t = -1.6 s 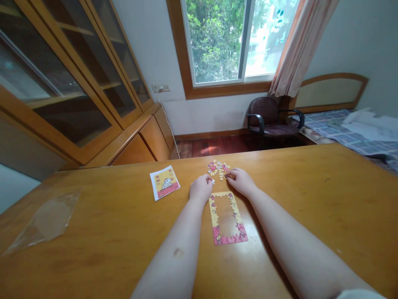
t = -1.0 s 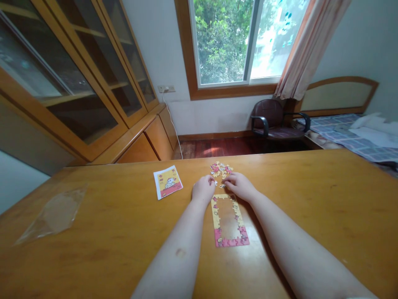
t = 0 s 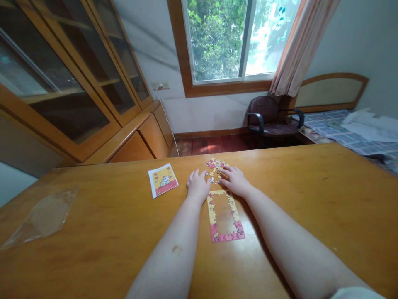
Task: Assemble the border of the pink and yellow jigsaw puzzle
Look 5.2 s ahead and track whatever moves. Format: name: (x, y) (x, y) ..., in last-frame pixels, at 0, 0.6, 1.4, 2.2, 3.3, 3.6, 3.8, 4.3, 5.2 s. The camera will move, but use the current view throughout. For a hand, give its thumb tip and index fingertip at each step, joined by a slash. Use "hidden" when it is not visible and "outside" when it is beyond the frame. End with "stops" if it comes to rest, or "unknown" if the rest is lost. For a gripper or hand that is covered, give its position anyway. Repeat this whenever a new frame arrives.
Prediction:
left hand: (209, 178)/(206, 172) (215, 182)/(217, 174) (211, 176)/(209, 168) (216, 180)/(217, 175) (214, 178)/(215, 174) (214, 179)/(214, 174) (214, 179)/(215, 174) (213, 178)/(214, 173) (217, 182)/(219, 173)
right hand: (220, 179)/(218, 170) (224, 175)/(220, 174) (217, 183)/(215, 172) (227, 173)/(222, 168) (227, 174)/(223, 174) (227, 173)/(224, 171) (227, 174)/(223, 174) (227, 174)/(225, 170) (229, 170)/(226, 166)

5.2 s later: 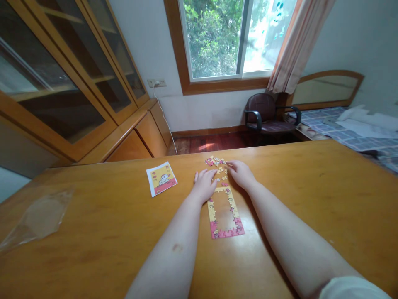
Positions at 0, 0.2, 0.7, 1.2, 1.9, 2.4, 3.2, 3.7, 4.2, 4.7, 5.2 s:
left hand: (216, 180)/(218, 171) (213, 177)/(214, 170) (212, 176)/(213, 170) (214, 180)/(217, 177) (212, 178)/(214, 176) (214, 180)/(216, 176) (212, 178)/(212, 176) (211, 178)/(212, 176) (217, 183)/(222, 180) (206, 176)/(208, 170) (206, 176)/(207, 171)
right hand: (228, 168)/(225, 163) (223, 176)/(217, 173) (225, 173)/(220, 173) (223, 173)/(223, 164) (225, 173)/(217, 170) (227, 172)/(220, 170) (221, 171)/(225, 160) (230, 170)/(225, 170) (229, 169)/(223, 170) (221, 168)/(217, 164) (215, 172)/(212, 170)

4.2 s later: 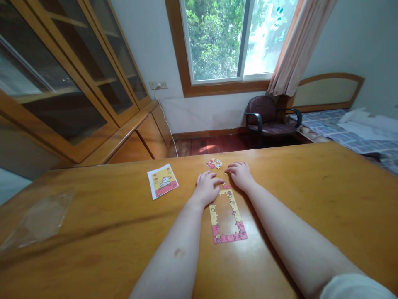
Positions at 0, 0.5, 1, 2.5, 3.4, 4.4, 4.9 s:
bunch of yellow puzzle pieces: hidden hidden hidden hidden (236, 171) (227, 162) (226, 166)
left hand: (219, 186)/(224, 183) (207, 179)/(209, 173) (208, 179)/(208, 173) (206, 179)/(209, 174) (210, 180)/(209, 170) (206, 177)/(211, 173) (201, 179)/(205, 172)
right hand: (231, 172)/(224, 173) (223, 171)/(218, 166) (217, 175)/(214, 173) (221, 181)/(218, 172) (215, 185)/(211, 176) (223, 169)/(223, 158) (223, 171)/(222, 172)

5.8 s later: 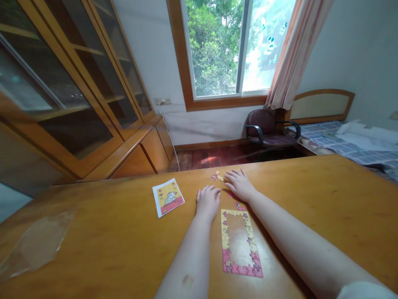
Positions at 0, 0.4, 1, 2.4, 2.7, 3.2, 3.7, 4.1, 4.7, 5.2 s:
bunch of yellow puzzle pieces: hidden hidden (240, 180) (229, 173) (235, 179) (234, 177) (233, 178) stops
bunch of white patterned puzzle pieces: (218, 194) hidden hidden hidden hidden hidden hidden hidden hidden (207, 198)
left hand: (218, 196)/(221, 191) (218, 196)/(220, 192) (212, 194)/(215, 194) (214, 195)/(215, 192) (214, 195)/(215, 192) (214, 195)/(215, 193) (214, 195)/(215, 192) (214, 194)/(215, 192) (210, 196)/(215, 196) (240, 259)/(237, 223)
right hand: (224, 184)/(223, 179) (228, 181)/(227, 180) (215, 187)/(210, 181) (218, 177)/(215, 176) (234, 179)/(231, 183) (232, 182)/(231, 169) (227, 181)/(224, 174) (224, 179)/(218, 175) (238, 204)/(231, 192) (232, 203)/(224, 194)

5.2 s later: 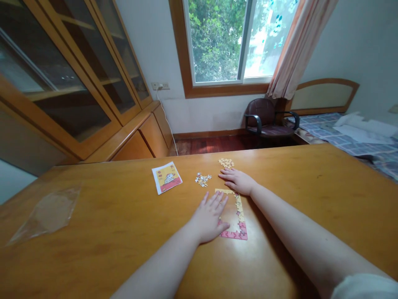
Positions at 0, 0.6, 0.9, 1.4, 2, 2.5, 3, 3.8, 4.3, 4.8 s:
pink and yellow puzzle border: (230, 213) (230, 213) (230, 213) (230, 213) (227, 211) (223, 207) stops
left hand: (229, 226)/(229, 198) (219, 217)/(217, 193) unknown
right hand: (226, 183)/(218, 175) (237, 175)/(233, 170) (238, 178)/(234, 177) (238, 176)/(236, 178) (237, 178)/(236, 179) (239, 178)/(234, 178) (235, 179)/(234, 179) (238, 178)/(238, 179) stops

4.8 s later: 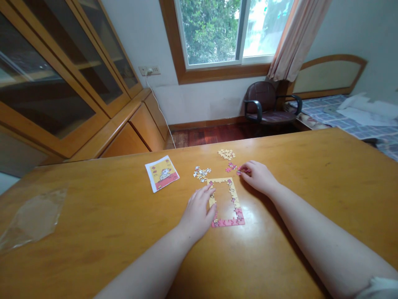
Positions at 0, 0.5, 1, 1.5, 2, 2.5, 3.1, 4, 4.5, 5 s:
single pink patterned puzzle piece: hidden hidden (240, 176) (241, 181) (235, 181) (219, 201) (218, 202) (219, 211) stops
left hand: (213, 204)/(216, 191) (213, 204)/(217, 191) (213, 203)/(215, 191) (213, 204)/(215, 191) (214, 204)/(216, 192) (216, 201)/(216, 205) (214, 202)/(216, 206) (211, 204)/(215, 197) stops
right hand: (243, 173)/(242, 172) (238, 177)/(240, 175) (241, 181)/(239, 178) (241, 185)/(242, 183) (236, 182)/(236, 182) (222, 201)/(222, 202) (223, 207)/(221, 207) (221, 215)/(219, 217) stops

